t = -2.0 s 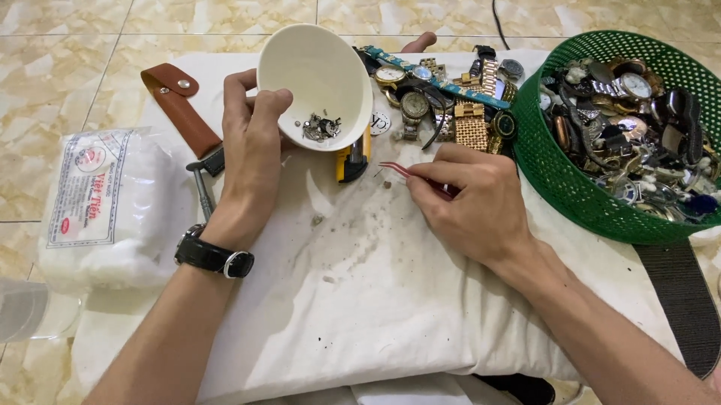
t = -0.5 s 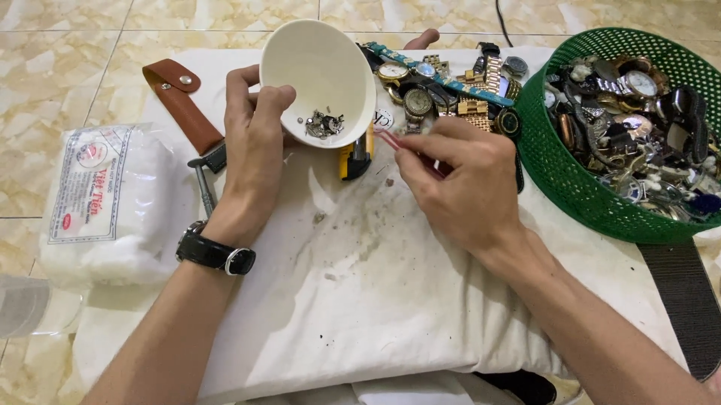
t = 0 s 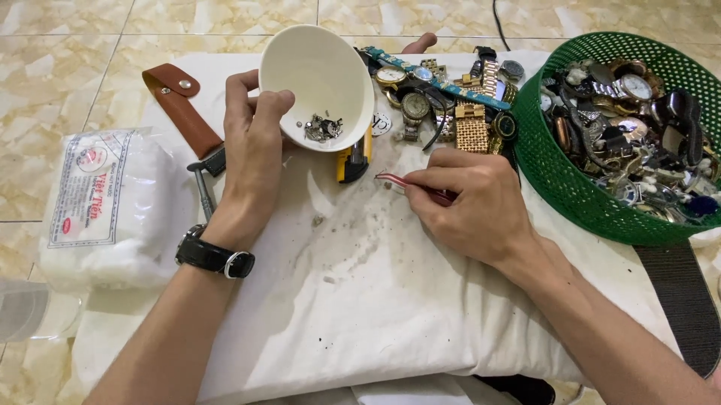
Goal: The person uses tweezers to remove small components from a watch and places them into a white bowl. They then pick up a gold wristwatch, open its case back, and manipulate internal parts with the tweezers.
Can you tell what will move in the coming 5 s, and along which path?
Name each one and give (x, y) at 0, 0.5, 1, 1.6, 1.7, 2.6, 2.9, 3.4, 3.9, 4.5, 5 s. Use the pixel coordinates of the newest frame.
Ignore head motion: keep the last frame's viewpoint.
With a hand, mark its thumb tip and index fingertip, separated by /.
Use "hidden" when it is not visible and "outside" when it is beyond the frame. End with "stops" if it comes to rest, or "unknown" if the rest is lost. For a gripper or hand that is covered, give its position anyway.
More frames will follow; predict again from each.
red curved tweezers: (411, 186) (413, 184) (411, 154) (409, 148) (425, 152) (419, 178) (405, 143) (420, 167) (421, 179) (389, 138) (395, 139)
right hand: (414, 186)/(404, 178) (417, 184)/(407, 179) (410, 156)/(395, 144) (411, 151)/(403, 140) (427, 155)/(419, 142) (422, 178)/(412, 172) (403, 142)/(393, 132) (419, 168)/(409, 159) (421, 179)/(412, 172) (388, 139)/(377, 132) (394, 144)/(386, 130)

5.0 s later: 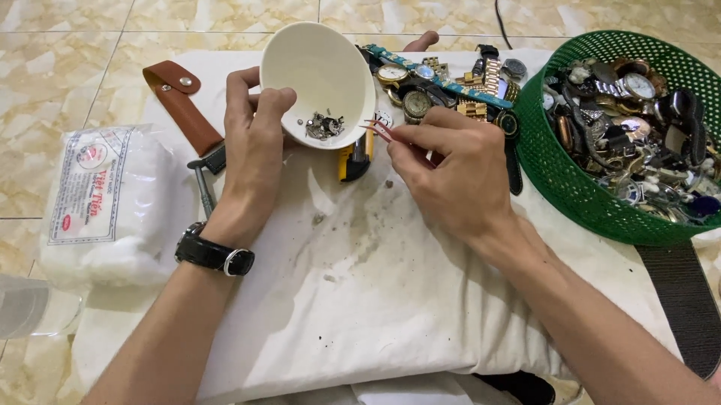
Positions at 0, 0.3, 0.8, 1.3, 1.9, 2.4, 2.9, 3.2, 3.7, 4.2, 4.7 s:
red curved tweezers: (397, 138) (393, 143) (405, 154) (393, 151) (399, 159) (375, 150) (376, 149) (379, 149) (375, 132) (372, 128) (386, 124)
left hand: (282, 94)/(274, 72) (283, 94)/(276, 73) (283, 93)/(276, 74) (282, 93)/(276, 74) (284, 93)/(276, 75) (315, 114)/(280, 78) (322, 127)/(279, 80) (316, 123)/(278, 79) (311, 133)/(261, 33) (342, 125)/(330, 111) (332, 126)/(329, 116)
right hand: (396, 143)/(388, 129) (389, 143)/(381, 134) (403, 157)/(396, 138) (387, 150)/(379, 142) (396, 157)/(388, 139) (368, 158)/(360, 134) (365, 159)/(357, 134) (368, 156)/(359, 134) (375, 141)/(360, 121) (371, 141)/(356, 121) (391, 140)/(378, 120)

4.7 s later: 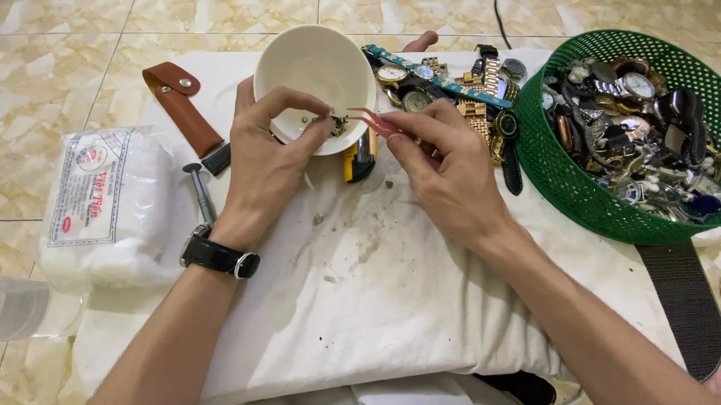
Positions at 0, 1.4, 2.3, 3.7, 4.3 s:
red curved tweezers: (384, 125) (435, 158) (425, 162) (411, 176) (395, 117)
left hand: (331, 127)/(328, 117) (281, 101)/(265, 49) stops
right hand: (390, 140)/(376, 120) (435, 158)/(426, 153) (429, 164)/(421, 131) (409, 182)/(403, 174) (389, 121)/(382, 119)

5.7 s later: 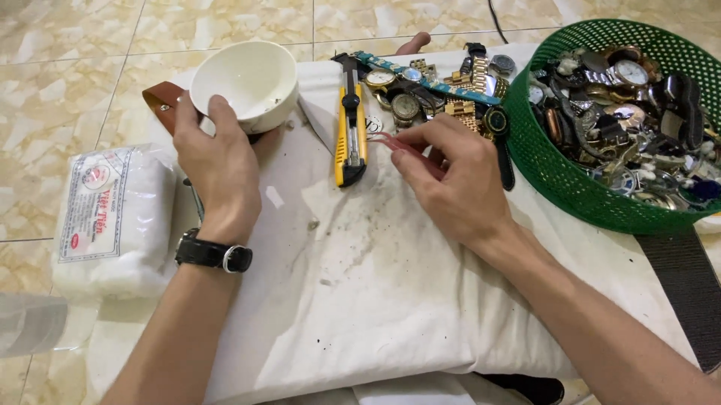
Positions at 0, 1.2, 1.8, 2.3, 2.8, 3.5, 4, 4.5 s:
white bowl: (244, 88) (224, 82) stops
red curved tweezers: (402, 147) (398, 159) (398, 156) (417, 120) (400, 143) (382, 170) (409, 155) (441, 139)
left hand: (217, 101)/(208, 88) (308, 130)/(308, 125) (313, 225)/(320, 224) (322, 206)/(322, 207) (485, 130)/(491, 123) (570, 155)/(580, 139) (521, 94)/(539, 83) (386, 143)/(388, 141)
right hand: (397, 154)/(393, 144) (394, 162)/(390, 155) (393, 159)/(391, 153) (417, 132)/(410, 125) (401, 188)/(400, 174) (412, 174)/(421, 154) (409, 173)/(425, 150) (431, 144)/(431, 133)

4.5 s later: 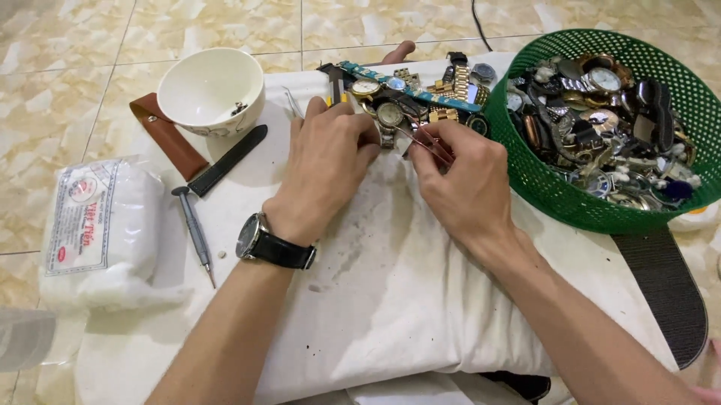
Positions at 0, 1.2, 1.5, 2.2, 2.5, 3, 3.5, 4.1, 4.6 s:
red curved tweezers: (426, 144) (434, 129) (436, 126) (440, 123) (439, 115) (455, 102) (445, 104) (432, 106) (429, 123)
yellow utility knife: (337, 99) (337, 99) (339, 125) (315, 122) (325, 116) stops
watch with wide gold link bracelet: (444, 117) hidden hidden (450, 133) (443, 128) (432, 120) (428, 121) (439, 142) (439, 142)
silver tweezers: (294, 106) (294, 106) (294, 106) (272, 127) (287, 132) stops
left hand: (374, 148)/(376, 147) (461, 114)/(478, 102) (354, 146)/(321, 122) (371, 141)/(344, 115) (377, 153)/(394, 115) (440, 134)/(414, 118) (426, 139)/(406, 139) (443, 113)/(430, 58) (571, 138)/(571, 127)
right hand: (416, 149)/(416, 138) (431, 142)/(439, 151) (427, 140)/(425, 133) (432, 123)/(437, 113) (429, 121)/(437, 122) (450, 113)/(452, 110) (439, 111)/(439, 116) (421, 145)/(424, 118) (429, 134)/(432, 129)

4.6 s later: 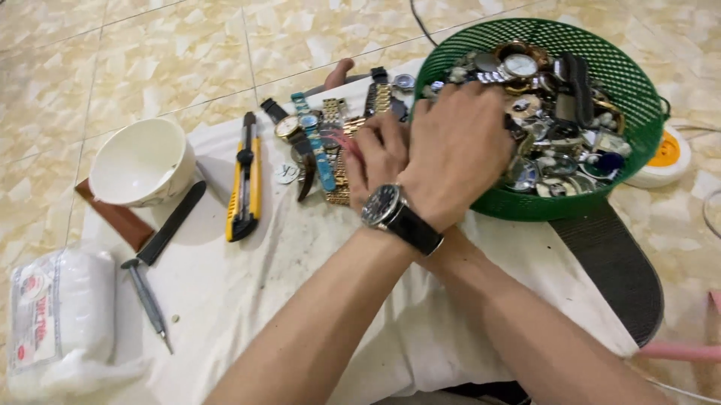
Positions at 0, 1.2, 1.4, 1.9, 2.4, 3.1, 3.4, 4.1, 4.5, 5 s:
red curved tweezers: (349, 144) (356, 141) (353, 141) (341, 173) (343, 164) (346, 169) (346, 169) (349, 162) (362, 160) (346, 180)
small gold-and-silver wristwatch with cream dial: hidden (318, 148) (305, 176) (313, 187) (320, 178) (317, 174) (312, 171) (300, 175) (306, 205) (310, 212)
left hand: (489, 129)/(491, 117) (303, 144)/(317, 121) (298, 174)/(315, 157) (320, 210)/(321, 173) (316, 207)/(316, 189) (315, 200)/(306, 180) (311, 195)/(305, 186) (299, 198)/(295, 180) (303, 212)/(301, 216) (294, 239)/(298, 231)
right hand: (353, 154)/(353, 150) (361, 153)/(358, 149) (353, 153)/(349, 148) (338, 192)/(327, 175) (346, 173)/(326, 159) (343, 173)/(324, 159) (338, 170)/(324, 156) (363, 191)/(332, 155) (363, 167)/(348, 157) (344, 184)/(335, 175)

